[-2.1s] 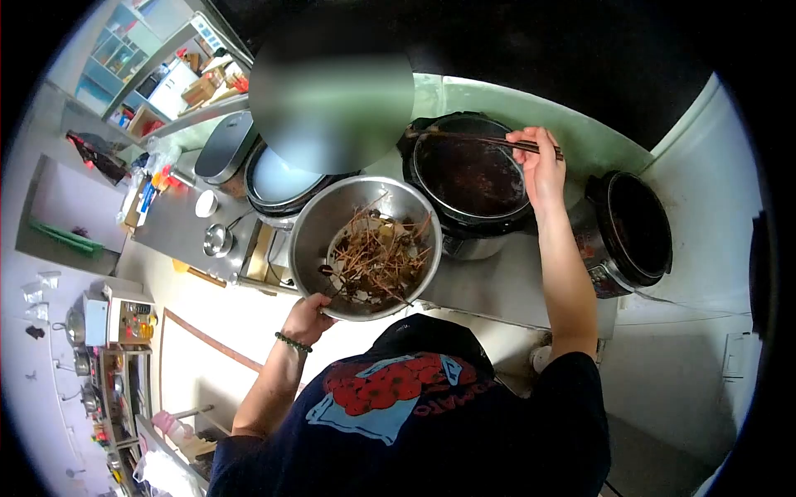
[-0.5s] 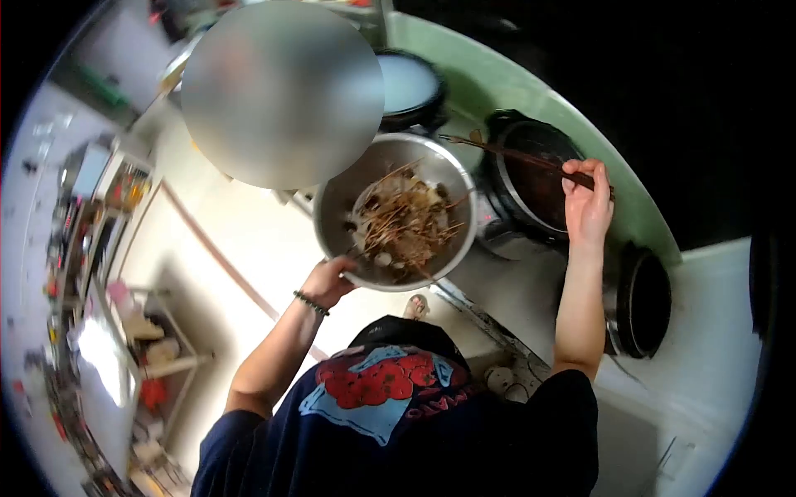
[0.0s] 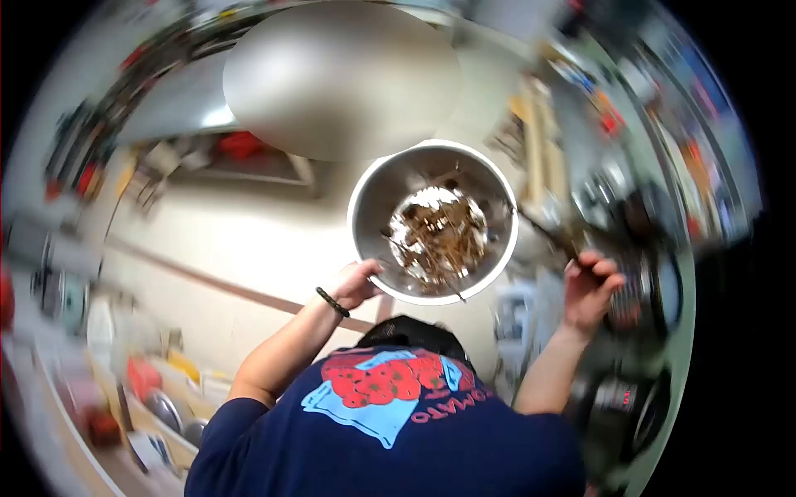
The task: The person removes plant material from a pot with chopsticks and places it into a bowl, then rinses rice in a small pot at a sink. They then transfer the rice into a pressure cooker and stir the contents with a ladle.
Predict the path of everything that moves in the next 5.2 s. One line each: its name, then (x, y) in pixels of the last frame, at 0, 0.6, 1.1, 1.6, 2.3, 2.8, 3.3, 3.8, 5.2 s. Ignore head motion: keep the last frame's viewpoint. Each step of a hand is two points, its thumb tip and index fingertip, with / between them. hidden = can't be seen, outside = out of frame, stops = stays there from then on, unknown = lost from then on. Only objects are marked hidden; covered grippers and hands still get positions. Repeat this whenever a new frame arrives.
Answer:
steel bowl of plant material: (433, 222) (226, 194) (157, 174) (162, 125) (140, 135) stops
pair of dark chopsticks: (560, 242) (221, 158) (150, 163) (150, 126) (126, 132) stops
left hand: (331, 250)/(338, 246) (227, 230)/(226, 226) (136, 198)/(134, 201) (134, 276)/(135, 281) (88, 183)/(89, 183) (105, 193)/(106, 196) (117, 117)/(117, 116) (118, 99)/(119, 99) (146, 60)/(147, 60)
right hand: (560, 248)/(522, 231) (252, 161)/(255, 153) (173, 160)/(173, 160) (159, 132)/(161, 133) (122, 159)/(123, 161) (123, 134)/(126, 132) (136, 108)/(139, 108) (140, 85)/(141, 84) (172, 43)/(173, 41)

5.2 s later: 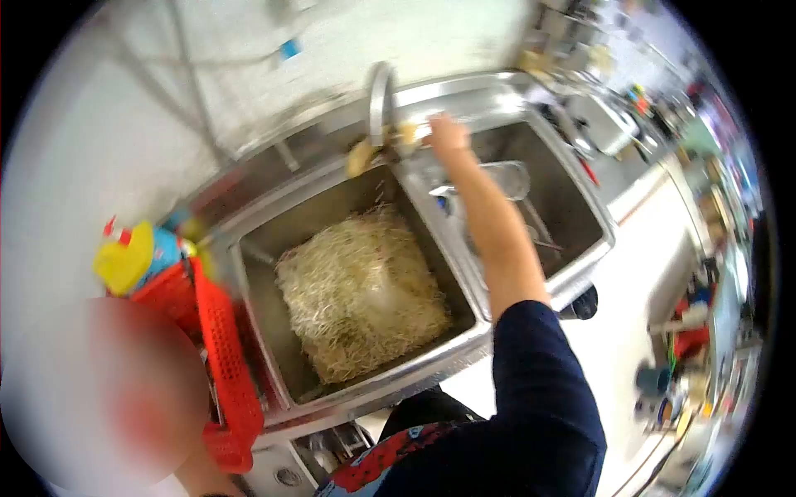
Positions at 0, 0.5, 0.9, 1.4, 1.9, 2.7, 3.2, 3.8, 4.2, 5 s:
small saucepan with red handle: hidden hidden hidden (690, 441) (697, 472) (712, 433) (706, 423) (710, 403) (704, 405) (697, 404)
round metal rice bin lid: hidden hidden hidden hidden hidden (711, 374) (711, 374) (700, 367) (702, 353) hidden
left hand: (144, 320)/(149, 316) (295, 331)/(301, 332) (614, 393)/(613, 399) (689, 425)/(687, 428) (697, 464)/(696, 465) (708, 434)/(708, 437) (705, 424)/(704, 426) (715, 403)/(716, 402) (712, 403)/(712, 402) (706, 401)/(707, 401)
right hand: (423, 146)/(431, 132) (540, 443)/(541, 433) unknown

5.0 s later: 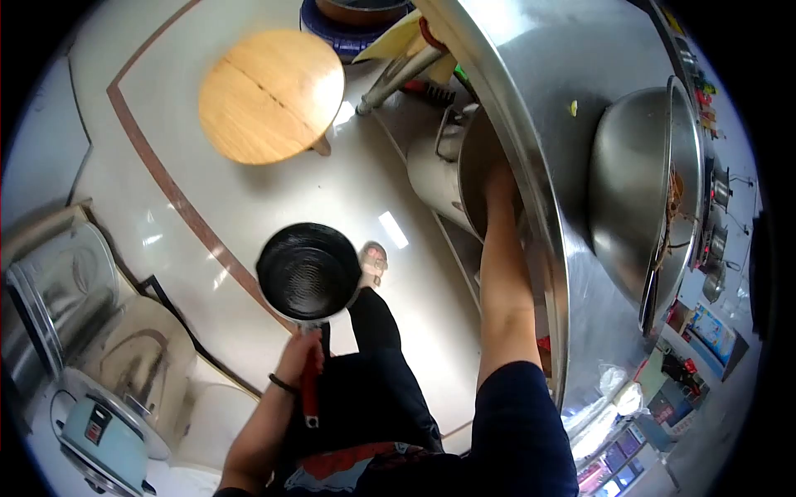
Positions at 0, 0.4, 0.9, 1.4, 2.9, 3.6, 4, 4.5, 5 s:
small saucepan with red handle: (308, 271) (378, 258) (409, 230) (409, 221) (407, 219) (406, 219) (408, 221) (409, 224) (380, 255)
clear plastic measuring cup: hidden hidden hidden (480, 167) (484, 173) (481, 200) (469, 208) (453, 217) hidden
left hand: (318, 331)/(317, 340) (364, 324)/(359, 330) (379, 296)/(371, 298) (365, 283)/(361, 283) (359, 280)/(355, 281) (364, 281)/(358, 280) (364, 283)/(359, 283) (366, 286)/(360, 286) (348, 331)/(346, 329)
right hand: (495, 164)/(502, 155) (483, 183)/(484, 178) (477, 155)/(481, 148) (502, 178)/(496, 166) (513, 181)/(503, 170) (467, 213)/(484, 199) (472, 178)/(482, 173) (456, 237)/(481, 218) (479, 234)/(481, 229)

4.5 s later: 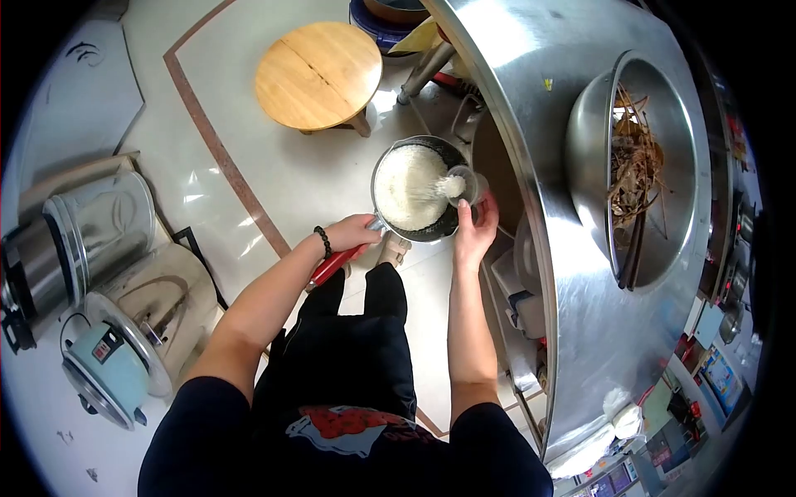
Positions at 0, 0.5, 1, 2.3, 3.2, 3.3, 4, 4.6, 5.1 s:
small saucepan with red handle: (423, 189) (391, 204) (87, 99) hidden hidden hidden hidden hidden hidden
left hand: (379, 238)/(374, 238) (354, 268)/(353, 268) (78, 225)/(78, 235) unknown
right hand: (462, 203)/(487, 191) (481, 200)/(482, 196) unknown

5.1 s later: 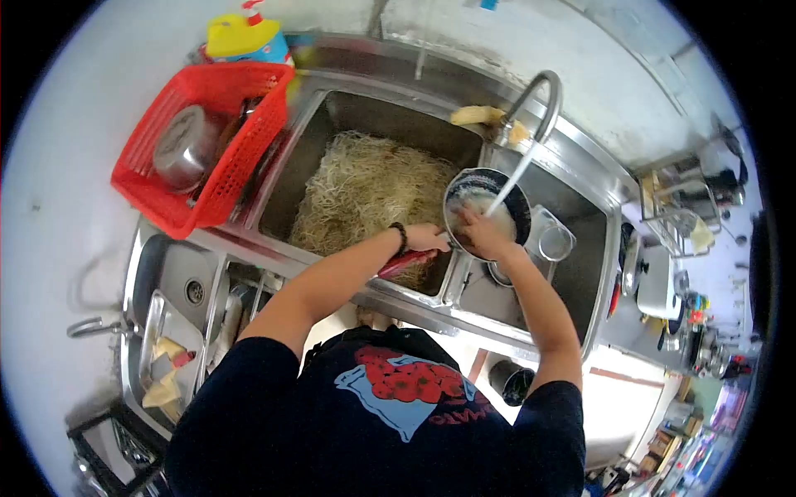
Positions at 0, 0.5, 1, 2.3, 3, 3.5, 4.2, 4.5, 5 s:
small saucepan with red handle: (486, 212) (490, 214) (490, 212) (492, 230) (487, 227) (486, 225) (491, 230) stops
left hand: (449, 251)/(436, 254) (451, 249)/(434, 253) (455, 255)/(444, 255) (456, 272)/(445, 275) (454, 268)/(442, 273) (454, 273)/(441, 278) (458, 274)/(448, 275) (458, 274)/(449, 273) (459, 268)/(448, 267)
right hand: (462, 235)/(458, 225) (482, 208)/(487, 198) (459, 222)/(460, 217) (468, 225)/(472, 234) (466, 214)/(469, 208) (461, 233)/(464, 234) (485, 241)/(487, 238) (455, 236)/(453, 232) (506, 188)/(484, 192)

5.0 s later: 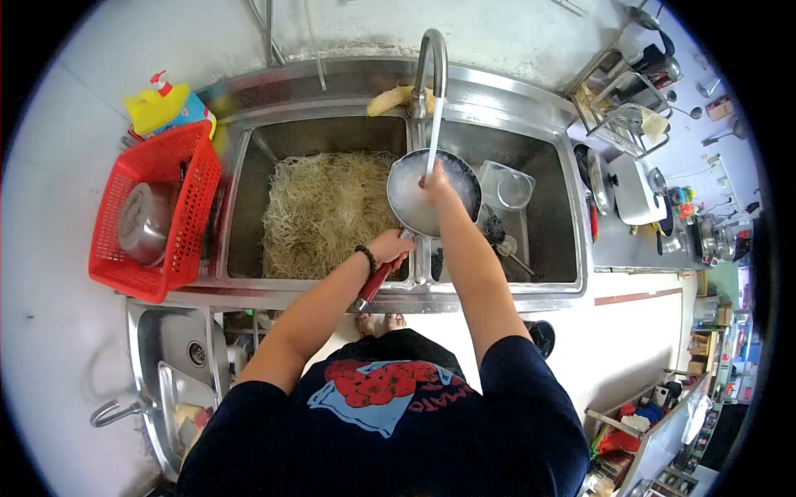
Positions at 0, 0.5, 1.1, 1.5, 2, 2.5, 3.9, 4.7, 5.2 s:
small saucepan with red handle: (434, 193) (432, 189) (432, 190) (431, 189) (430, 190) (410, 195) (229, 260) (230, 286) (230, 280)
black ladle: hidden hidden hidden hidden hidden hidden (192, 224) (232, 185) (170, 159)
left hand: (416, 245)/(405, 248) (414, 243)/(403, 244) (414, 242)/(403, 247) (413, 242)/(403, 248) (413, 242)/(403, 250) (406, 252)/(395, 264) (233, 312)/(233, 315) stops
right hand: (439, 155)/(421, 167) (422, 178)/(432, 176) (400, 203)/(397, 194) (416, 172)/(412, 182) (439, 156)/(442, 152) (443, 119)/(462, 109) (187, 218)/(188, 216) (223, 185)/(228, 186) (165, 162)/(176, 150)

